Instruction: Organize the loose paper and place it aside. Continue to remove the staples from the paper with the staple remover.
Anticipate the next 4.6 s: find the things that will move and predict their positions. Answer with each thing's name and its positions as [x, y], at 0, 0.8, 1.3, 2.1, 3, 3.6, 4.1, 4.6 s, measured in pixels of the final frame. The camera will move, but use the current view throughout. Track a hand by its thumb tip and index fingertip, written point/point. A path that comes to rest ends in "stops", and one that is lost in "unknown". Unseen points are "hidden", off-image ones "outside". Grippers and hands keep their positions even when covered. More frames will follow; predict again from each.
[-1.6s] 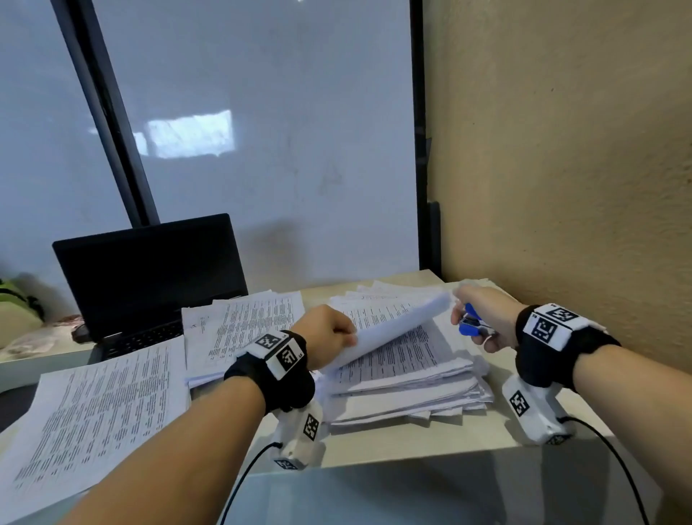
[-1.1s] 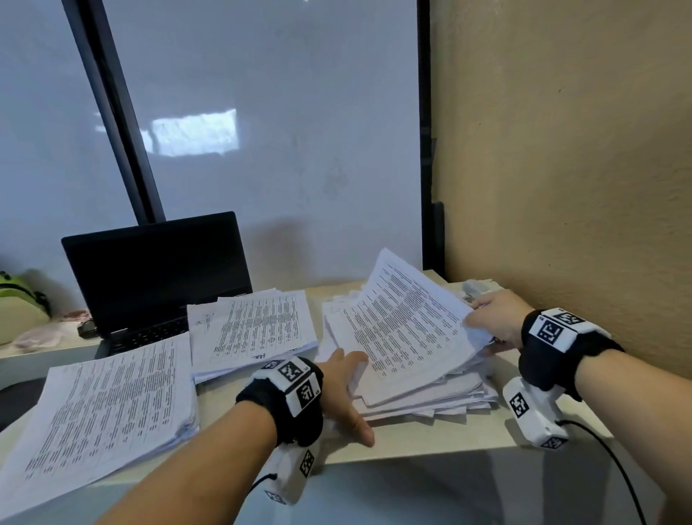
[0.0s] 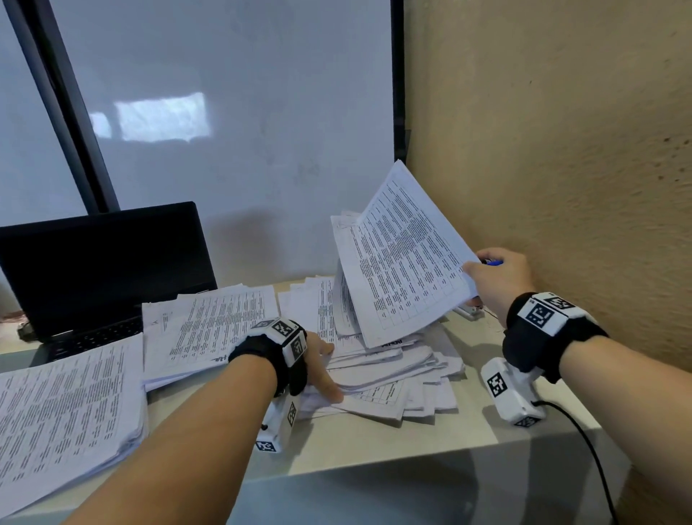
blue staple remover: [492, 263] [503, 261] [479, 267] [444, 278] [346, 212] [269, 202] [271, 209] [282, 202]
printed paper packet: [402, 258] [409, 252] [370, 276] [341, 288] [306, 302] [312, 321] [315, 323] [332, 315]
messy pile of printed papers: [373, 363] [378, 345] [392, 374] stops
left hand: [342, 396]/[332, 344] [350, 392]/[351, 347] [334, 272]/[300, 283] [270, 245]/[274, 246] [258, 240]/[256, 223] [243, 210]/[268, 217] [256, 220]/[278, 213] [257, 222]/[281, 222]
right hand: [468, 264]/[464, 264] [472, 263]/[471, 259] [440, 271]/[436, 272] [406, 286]/[418, 261] [333, 233]/[331, 208] [271, 211]/[270, 202] [281, 211]/[273, 202] [292, 222]/[282, 194]

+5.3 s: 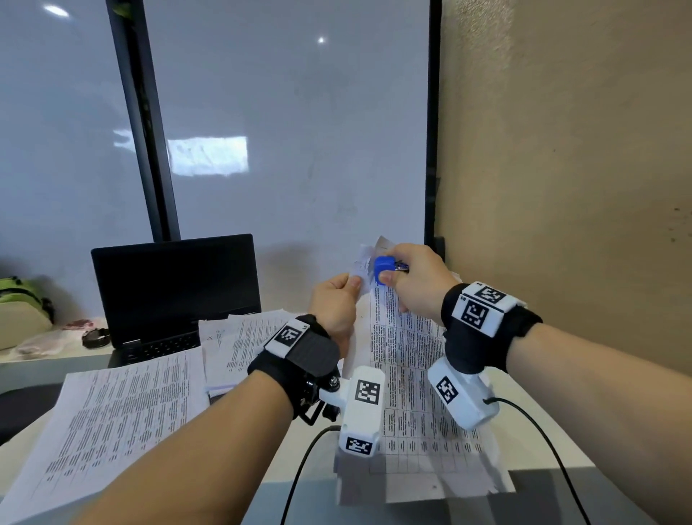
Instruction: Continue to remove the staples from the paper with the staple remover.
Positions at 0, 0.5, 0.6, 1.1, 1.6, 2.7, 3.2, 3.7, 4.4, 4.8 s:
blue staple remover: [386, 268] [421, 287] [437, 299] [461, 313] [439, 301] [490, 323] [517, 387] [466, 319] [416, 290] [432, 379]
printed paper packet: [411, 368] [429, 384] [433, 385] [471, 408] [474, 409] [466, 405] [441, 385] [434, 378] [424, 374] [384, 379]
left hand: [355, 281]/[369, 292] [371, 294]/[380, 309] [378, 294]/[388, 311] [407, 314]/[416, 328] [413, 307]/[419, 316] [398, 310]/[406, 327] [372, 305]/[380, 312] [370, 298]/[367, 290] [361, 294]/[361, 289] [326, 309]/[326, 315]
right hand: [380, 269]/[374, 258] [416, 290]/[412, 292] [434, 301]/[430, 304] [455, 324]/[454, 310] [440, 312]/[433, 289] [486, 329]/[483, 331] [512, 386]/[528, 382] [458, 328]/[470, 326] [405, 295]/[424, 296] [426, 388]/[438, 385]

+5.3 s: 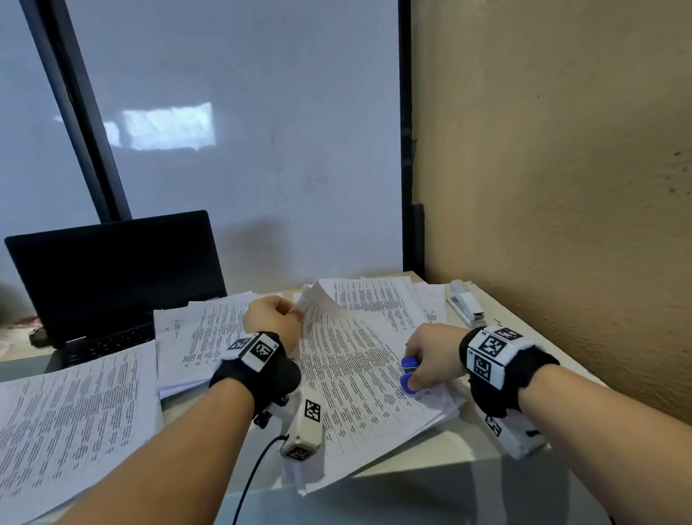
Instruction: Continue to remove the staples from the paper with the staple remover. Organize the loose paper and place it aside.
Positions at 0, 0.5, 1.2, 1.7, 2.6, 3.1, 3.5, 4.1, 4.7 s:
blue staple remover: [410, 373] [409, 372] [340, 316] [324, 374] [328, 379] [329, 380] [330, 379] [339, 382] [308, 289]
printed paper packet: [357, 379] [356, 375] [330, 402] [330, 402] [330, 402] [330, 402] [330, 402] [349, 395] [342, 383]
loose printed sheet: hidden hidden [283, 306] [91, 396] [49, 425] [35, 430] stops
left hand: [297, 305]/[297, 311] [288, 304]/[288, 316] [242, 348]/[228, 344] [17, 439]/[9, 441] [95, 505]/[121, 427] [81, 489]/[104, 442] [158, 408]/[154, 404] [283, 344]/[266, 339] [282, 312]/[297, 301]
right hand: [406, 386]/[413, 374] [405, 384]/[411, 371] [337, 329]/[335, 319] [315, 381]/[336, 371] [321, 390]/[336, 374] [322, 391]/[334, 378] [324, 391]/[333, 377] [337, 391]/[334, 373] [305, 297]/[310, 294]

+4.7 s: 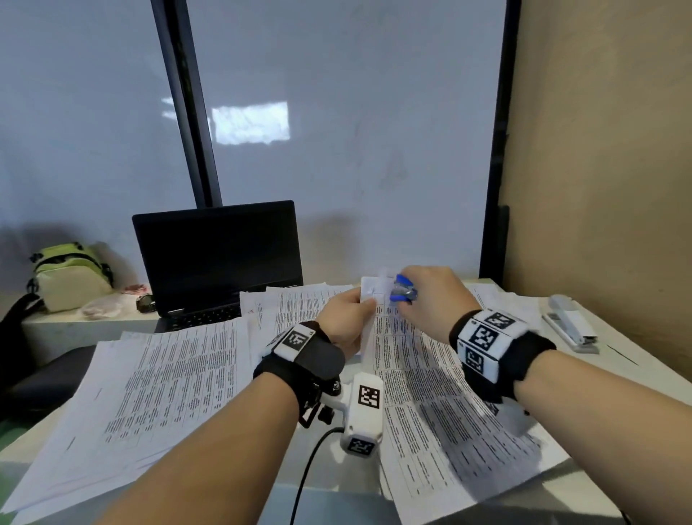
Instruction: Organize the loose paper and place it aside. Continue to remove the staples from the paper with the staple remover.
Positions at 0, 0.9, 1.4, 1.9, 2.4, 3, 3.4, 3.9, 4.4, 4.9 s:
blue staple remover: [403, 289] [407, 285] [411, 280] [413, 292] [590, 364] [628, 402] [606, 401] [608, 398] stops
printed paper packet: [443, 395] [454, 400] [459, 403] [446, 415] [471, 432] [471, 435] [463, 422] [441, 388] [343, 319] [347, 315]
left hand: [374, 309]/[388, 299] [386, 301]/[401, 292] [389, 300]/[407, 293] [380, 295]/[394, 301] [386, 310]/[390, 325] [387, 331]/[379, 320] [378, 318]/[370, 318] [358, 273]/[348, 276] [290, 237]/[243, 236] [303, 366]/[296, 358]
right hand: [399, 296]/[405, 294] [412, 286]/[407, 280] [422, 285]/[409, 268] [414, 288]/[409, 290] [589, 366]/[602, 376] [626, 404]/[635, 393] [597, 390]/[598, 380] [502, 322]/[485, 305] [378, 292]/[386, 254] [414, 388]/[409, 369]

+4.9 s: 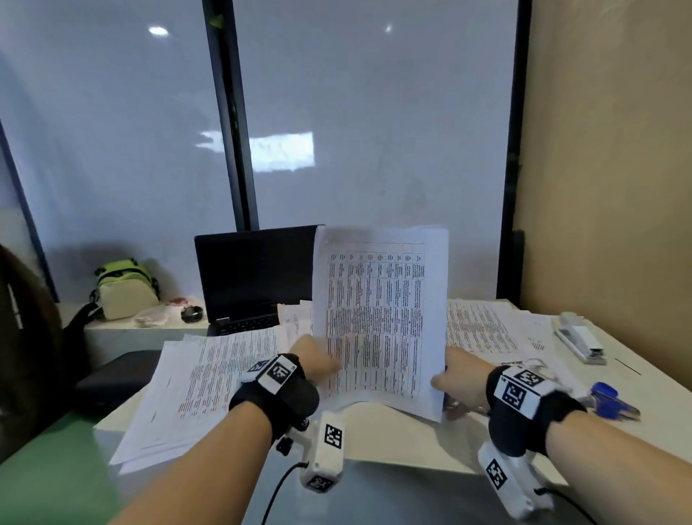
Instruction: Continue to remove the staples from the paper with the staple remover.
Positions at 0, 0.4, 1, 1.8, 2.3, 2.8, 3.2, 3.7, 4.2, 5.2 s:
printed paper packet: [378, 319] [349, 300] [336, 324] [322, 324] stops
printed paper packet: hidden hidden [463, 335] [463, 335] [462, 347] [452, 361] [451, 366] [449, 365] [457, 350] [463, 346]
left hand: [340, 362]/[334, 357] [316, 334]/[313, 334] [334, 344]/[332, 347] [425, 370]/[426, 360] [424, 364]/[424, 361] [410, 358]/[395, 366] [412, 343]/[391, 330] [417, 329]/[403, 330] [425, 307]/[412, 288] [432, 314]/[433, 312]
right hand: [434, 384]/[430, 370] [413, 319]/[404, 311] [474, 355]/[476, 353] [511, 366]/[514, 370] [510, 354]/[520, 361] [498, 375]/[499, 374] [495, 383]/[503, 372] [494, 384]/[493, 363] [502, 384]/[503, 374] [520, 375]/[512, 364]

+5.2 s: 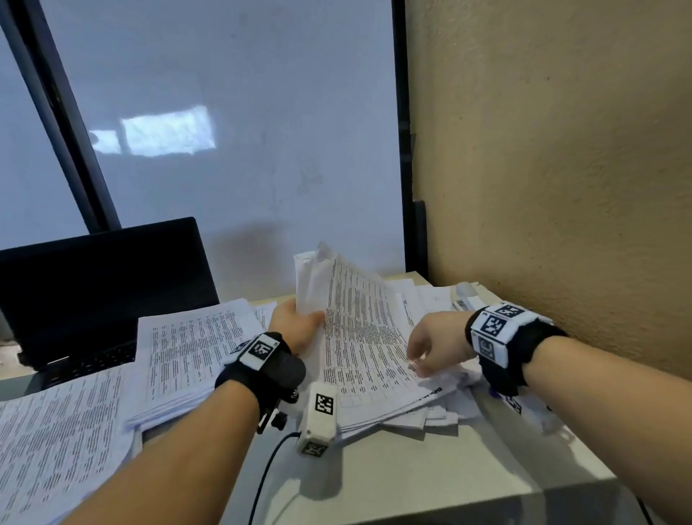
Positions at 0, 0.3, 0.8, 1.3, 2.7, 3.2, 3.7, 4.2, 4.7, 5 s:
blue staple remover: hidden [503, 385] [492, 367] [378, 275] [326, 242] [324, 255] [350, 280] [493, 355] [524, 379] [451, 314]
printed paper packet: [365, 338] [367, 336] [373, 356] [377, 355] [375, 377] [391, 389] [395, 418] [431, 432] [414, 413] [413, 412]
left hand: [319, 315]/[321, 311] [306, 313]/[314, 309] [306, 300]/[313, 303] [311, 277]/[318, 268] [311, 283]/[326, 261] [308, 283]/[323, 272] [312, 313]/[325, 309] [351, 323]/[352, 339] [339, 319]/[344, 327] [341, 321]/[350, 320]
right hand: [415, 369]/[409, 356] [467, 378]/[465, 334] [492, 396]/[491, 365] [362, 289]/[373, 272] [343, 251]/[330, 239] [321, 264]/[315, 251] [348, 277]/[339, 280] [485, 356]/[499, 362] [512, 390]/[536, 379] [436, 333]/[450, 321]

